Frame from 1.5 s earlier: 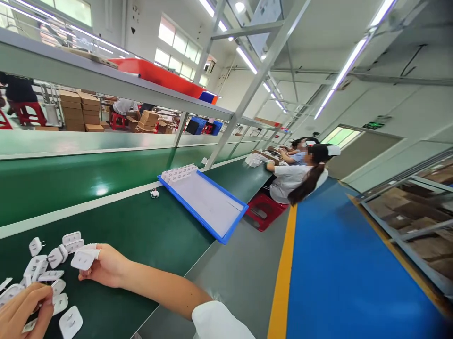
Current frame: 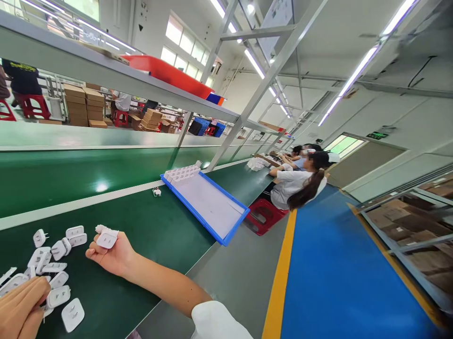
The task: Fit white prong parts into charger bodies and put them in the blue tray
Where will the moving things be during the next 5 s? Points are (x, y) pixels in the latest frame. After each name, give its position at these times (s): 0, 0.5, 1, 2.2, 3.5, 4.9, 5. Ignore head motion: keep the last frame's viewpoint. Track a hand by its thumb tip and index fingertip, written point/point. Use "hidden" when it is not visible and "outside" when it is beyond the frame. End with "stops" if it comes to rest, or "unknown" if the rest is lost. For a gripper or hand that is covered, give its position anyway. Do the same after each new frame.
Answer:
white prong plate: (107, 239) (106, 233) (102, 235) (95, 239) (95, 239) hidden hidden
right hand: (104, 237)/(101, 230) (102, 231)/(102, 230) (97, 235)/(99, 231) (92, 241)/(89, 234) (97, 240)/(87, 238) (149, 168)/(152, 167) (146, 169)/(150, 167)

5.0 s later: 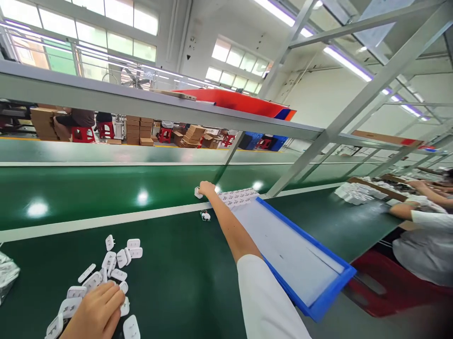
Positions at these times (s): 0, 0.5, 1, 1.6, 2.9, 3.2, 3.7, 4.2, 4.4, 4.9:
white charger body: (198, 192) outside outside hidden outside outside outside outside outside outside
left hand: (115, 297)/(120, 306) outside outside unknown
right hand: (196, 190)/(200, 188) outside outside outside outside outside outside outside outside outside

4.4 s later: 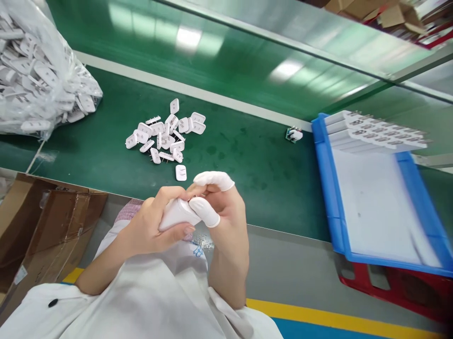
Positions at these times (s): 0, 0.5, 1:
white prong plate: (190, 207) (208, 185) hidden
white charger body: (176, 215) (208, 206) (199, 201)
left hand: (193, 228)/(187, 201) (220, 227)/(203, 186) (206, 210)/(186, 200)
right hand: (188, 196)/(196, 181) (229, 204)/(210, 184) (215, 195)/(200, 177)

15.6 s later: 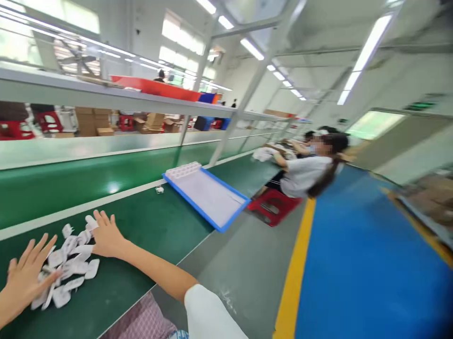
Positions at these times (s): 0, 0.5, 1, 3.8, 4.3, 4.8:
pile of white prong plates: (69, 264) (67, 263) (66, 263) (64, 275) stops

